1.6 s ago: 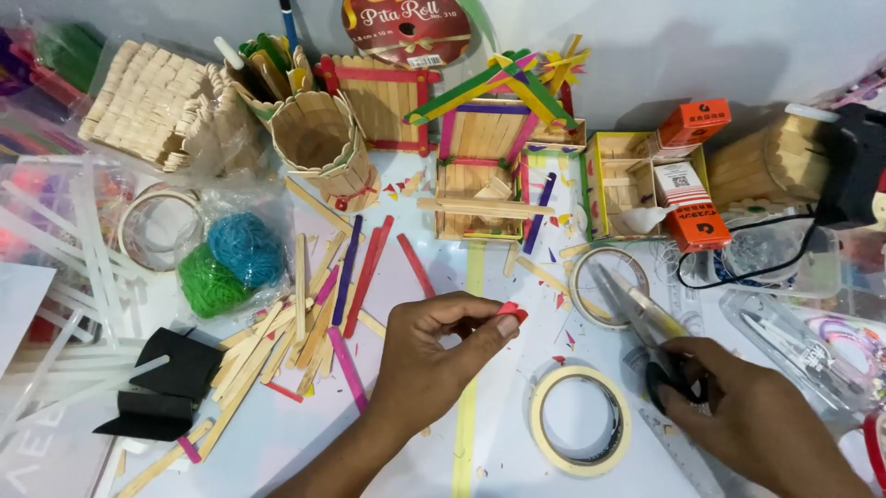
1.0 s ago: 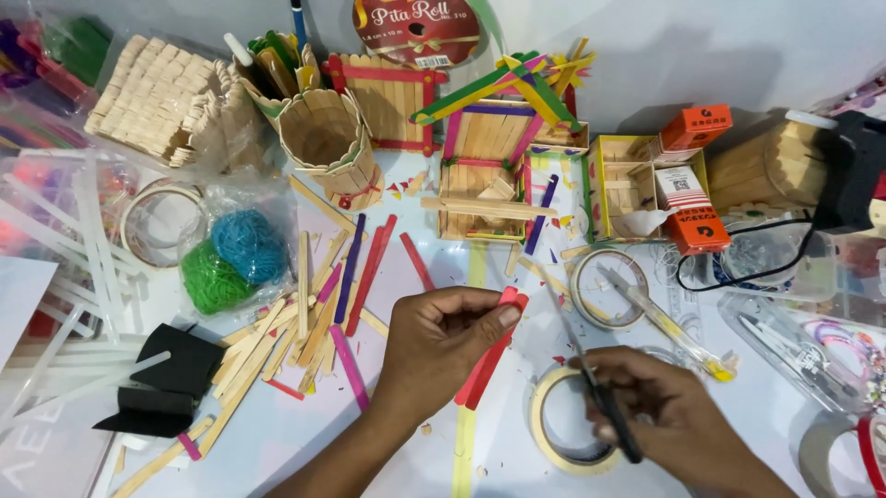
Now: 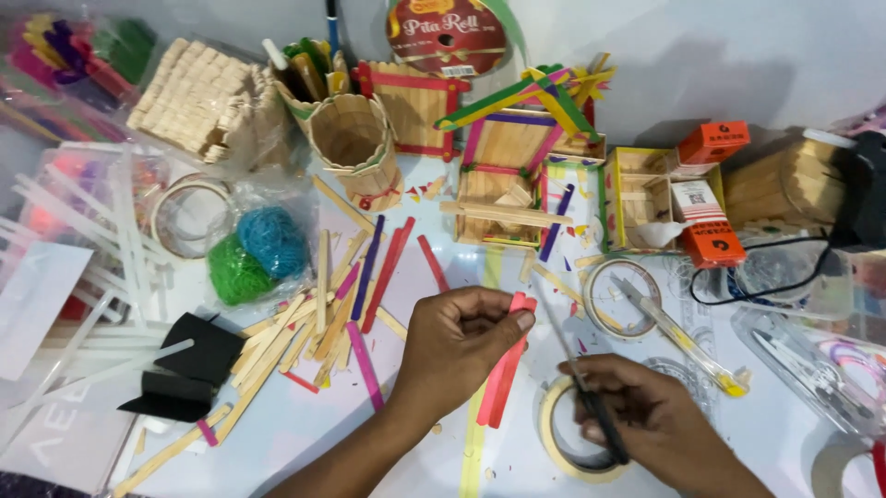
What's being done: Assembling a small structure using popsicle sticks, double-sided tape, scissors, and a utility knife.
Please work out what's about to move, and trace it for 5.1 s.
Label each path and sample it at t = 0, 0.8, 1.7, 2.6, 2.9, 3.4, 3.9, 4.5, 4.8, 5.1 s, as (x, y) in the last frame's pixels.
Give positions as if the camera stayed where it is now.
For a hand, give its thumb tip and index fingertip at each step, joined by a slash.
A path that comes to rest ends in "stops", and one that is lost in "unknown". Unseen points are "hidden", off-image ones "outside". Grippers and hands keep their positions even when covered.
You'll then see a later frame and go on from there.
black-handled scissors: (581, 386) (649, 344) (726, 329) stops
red popsicle stick strip with tape: (507, 361) (492, 319) (608, 367) (636, 344) (613, 358) (587, 375) (583, 375) (593, 370) (616, 373) (620, 378)
plain wooden popsicle stick panel: (504, 214) (504, 214) (504, 214) (530, 226) (550, 318) (561, 353) (570, 368) (584, 363) (585, 351) (569, 341)
left hand: (530, 319)/(529, 310) (479, 275)/(458, 241) (549, 347)/(586, 332) (496, 213)/(500, 215) (538, 293)/(541, 303) (535, 329)/(558, 341) (548, 346)/(566, 358) (569, 347)/(568, 284) (583, 376)/(596, 336) (569, 361)/(573, 315)
right hand: (579, 429)/(566, 369) (657, 392)/(661, 340) (599, 362)/(585, 369) (638, 347)/(625, 340) (615, 364)/(608, 361) (588, 377)/(574, 374) (579, 383)/(567, 376) (580, 371)/(578, 379) (591, 359)/(584, 367) (594, 354)/(584, 363)

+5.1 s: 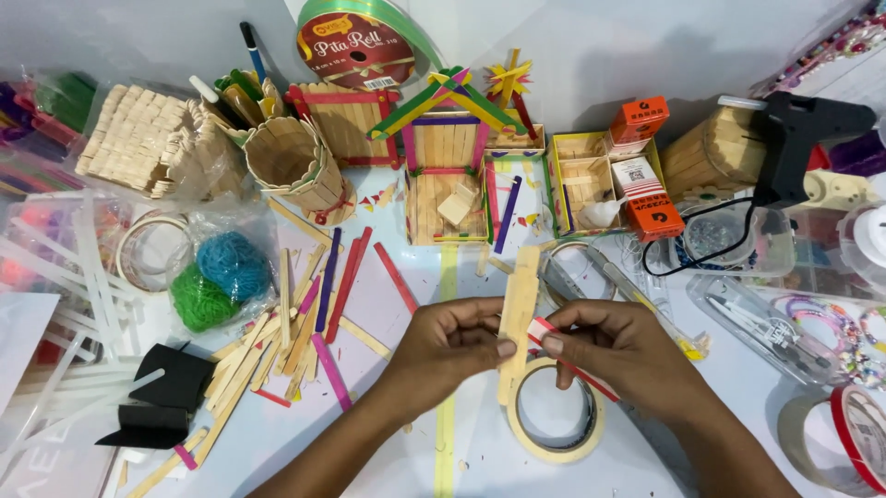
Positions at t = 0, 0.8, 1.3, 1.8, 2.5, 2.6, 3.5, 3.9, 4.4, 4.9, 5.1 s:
red popsicle stick strip with tape: (570, 358) (554, 362) (540, 361) (537, 361) (537, 351) (537, 351) (534, 350) (540, 347) (548, 330) (565, 335) (565, 335)
plain wooden popsicle stick panel: (518, 328) (501, 354) (515, 363) (504, 355) (505, 348) (505, 348) (502, 346) (496, 337) (476, 331) (460, 332) (487, 325)
left hand: (515, 347)/(521, 303) (501, 344)/(505, 289) (522, 339)/(526, 298) (518, 331)/(510, 295) (513, 335)/(520, 312) (513, 335)/(519, 310) (506, 329)/(511, 298) (496, 318)/(489, 278) (476, 304)/(495, 265) (463, 316)/(495, 259) (476, 301)/(479, 267)
right hand: (543, 338)/(537, 348) (553, 363)/(550, 372) (533, 365)/(533, 371) (526, 365)/(519, 367) (527, 358)/(520, 359) (528, 355)/(521, 359) (527, 358)/(522, 361) (537, 353)/(531, 354) (561, 321)/(552, 299) (523, 349)/(520, 336) (536, 347)/(519, 340)

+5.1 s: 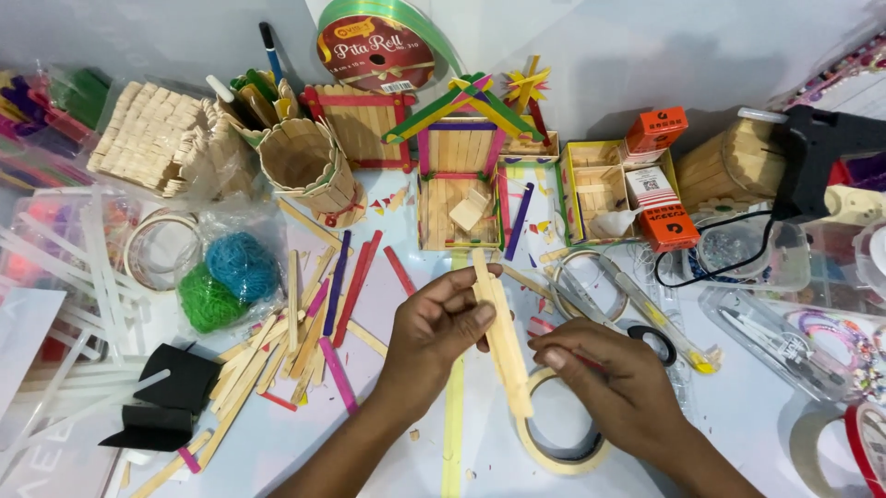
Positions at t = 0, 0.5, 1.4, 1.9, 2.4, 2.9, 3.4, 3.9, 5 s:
red popsicle stick strip with tape: (574, 347) (574, 347) (574, 347) (574, 347) (574, 347) (574, 347) (574, 347) (574, 347) (549, 332)
plain wooden popsicle stick panel: (503, 335) (512, 330) (515, 340) (488, 306) (477, 294) (476, 293) (482, 297) (508, 318) (468, 296)
clear and yellow utility knife: (662, 321) (662, 321) (662, 321) (662, 321) (662, 321) (646, 297) (621, 308) (574, 336) (586, 341)
left hand: (491, 310)/(494, 275) (523, 341)/(517, 331) (524, 345)/(532, 336) (499, 314)/(482, 342) (486, 302)/(489, 316) (478, 300)/(488, 285) (483, 304)/(489, 318) (507, 328)/(519, 309) (475, 298)/(515, 281)
right hand: (550, 358)/(533, 351) (550, 348)/(548, 334) (588, 321)/(586, 304) (567, 357)/(574, 339) (597, 326)/(601, 302) (643, 309)/(643, 284) (627, 308)/(620, 283) (563, 353)/(552, 312) (568, 359)/(581, 347)

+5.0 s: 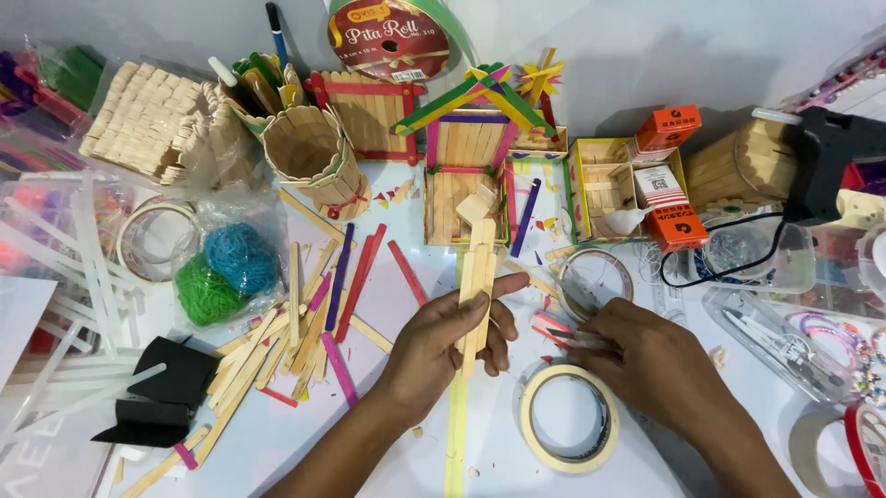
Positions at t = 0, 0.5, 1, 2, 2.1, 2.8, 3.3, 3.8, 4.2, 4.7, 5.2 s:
red popsicle stick strip with tape: (561, 333) (585, 354) (555, 341) (553, 335) (553, 334) (553, 334) (553, 335) (592, 348) (600, 354) (664, 342) (664, 342)
plain wooden popsicle stick panel: (476, 295) (503, 314) (508, 319) (506, 318) (506, 317) (506, 317) (506, 318) (491, 304) (504, 304) (521, 329) (531, 335)
clear and yellow utility knife: (598, 343) (662, 347) (618, 321) (611, 318) (612, 317) (610, 312) (609, 311) (647, 331) (628, 331) (573, 339) (578, 332)
left hand: (485, 297)/(523, 280) (503, 310)/(547, 298) (508, 317)/(551, 306) (506, 318)/(548, 298) (504, 317)/(547, 297) (504, 315)/(548, 298) (504, 316)/(549, 300) (462, 281)/(531, 289) (495, 304)/(504, 313) (521, 329)/(529, 317) (528, 336)/(540, 329)
right hand: (572, 358)/(584, 347) (600, 359)/(590, 349) (588, 329)/(557, 329) (585, 319)/(561, 320) (578, 318)/(561, 321) (576, 324)/(560, 322) (577, 320)/(560, 323) (637, 343)/(603, 344) (608, 350)/(604, 330) (573, 351)/(547, 327) (563, 357)/(542, 336)

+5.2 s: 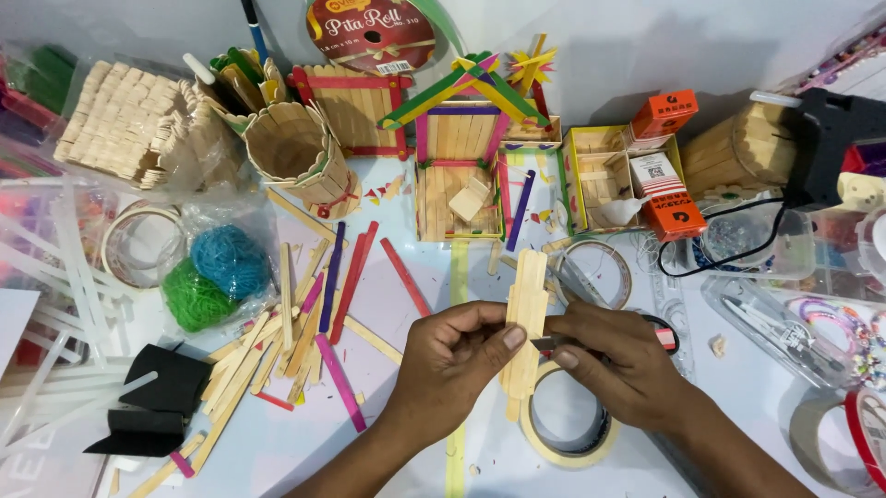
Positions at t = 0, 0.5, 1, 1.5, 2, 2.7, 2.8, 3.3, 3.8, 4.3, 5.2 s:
plain wooden popsicle stick panel: (525, 332) (528, 337) (530, 344) (532, 346) (532, 349) (532, 352) (533, 352) (531, 348) (535, 356) (539, 359) (535, 375)
clear and yellow utility knife: (565, 346) (562, 350) (561, 357) (557, 362) (556, 363) (555, 364) (555, 364) (553, 359) (556, 369) (557, 373) (561, 380)
left hand: (522, 333)/(534, 325) (526, 341)/(541, 322) (529, 347)/(545, 335) (530, 349)/(547, 329) (530, 353)/(548, 336) (529, 355)/(545, 350) (531, 354)/(548, 347) (529, 350)/(545, 343) (531, 362)/(548, 360) (535, 365)/(552, 358) (540, 364)/(543, 364)
right hand: (558, 353)/(537, 332) (559, 358)/(543, 336) (560, 364)/(542, 339) (556, 366)/(543, 350) (555, 368)/(539, 348) (554, 371)/(537, 348) (555, 370)/(535, 347) (553, 365)/(531, 348) (559, 378)/(551, 370) (561, 380)/(548, 360) (568, 384)/(540, 367)

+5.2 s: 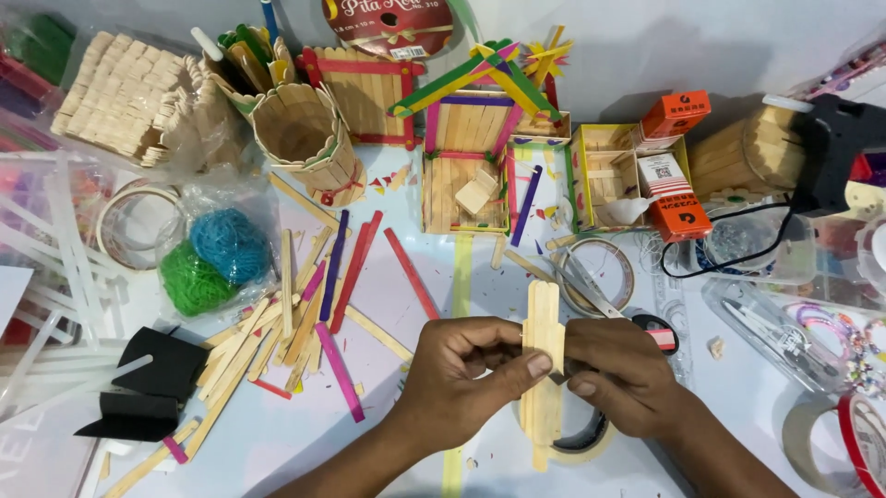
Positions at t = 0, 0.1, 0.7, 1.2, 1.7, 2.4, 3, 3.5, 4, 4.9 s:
plain wooden popsicle stick panel: (541, 371) (544, 374) (511, 333) (504, 318) (492, 315) (493, 332) (481, 354) (481, 350) (481, 355) (488, 386)
clear and yellow utility knife: (566, 376) (567, 376) (585, 368) (586, 315) (560, 347) (571, 335) (568, 370) (528, 378) (511, 381) (519, 360)
left hand: (547, 359)/(549, 360) (547, 362)/(553, 356) (513, 315)/(514, 328) (508, 312)/(490, 291) (483, 293)/(471, 285) (492, 309)/(478, 301) (476, 333)/(452, 289) (480, 340)/(471, 288) (480, 337)/(471, 297) (475, 352)/(473, 289)
right hand: (574, 380)/(544, 363) (577, 380)/(540, 357) (604, 381)/(555, 362) (593, 330)/(557, 304) (558, 376)/(551, 318) (546, 346)/(534, 309) (564, 390)/(561, 340) (524, 404)/(521, 341) (512, 410)/(514, 346) (505, 385)/(522, 327)

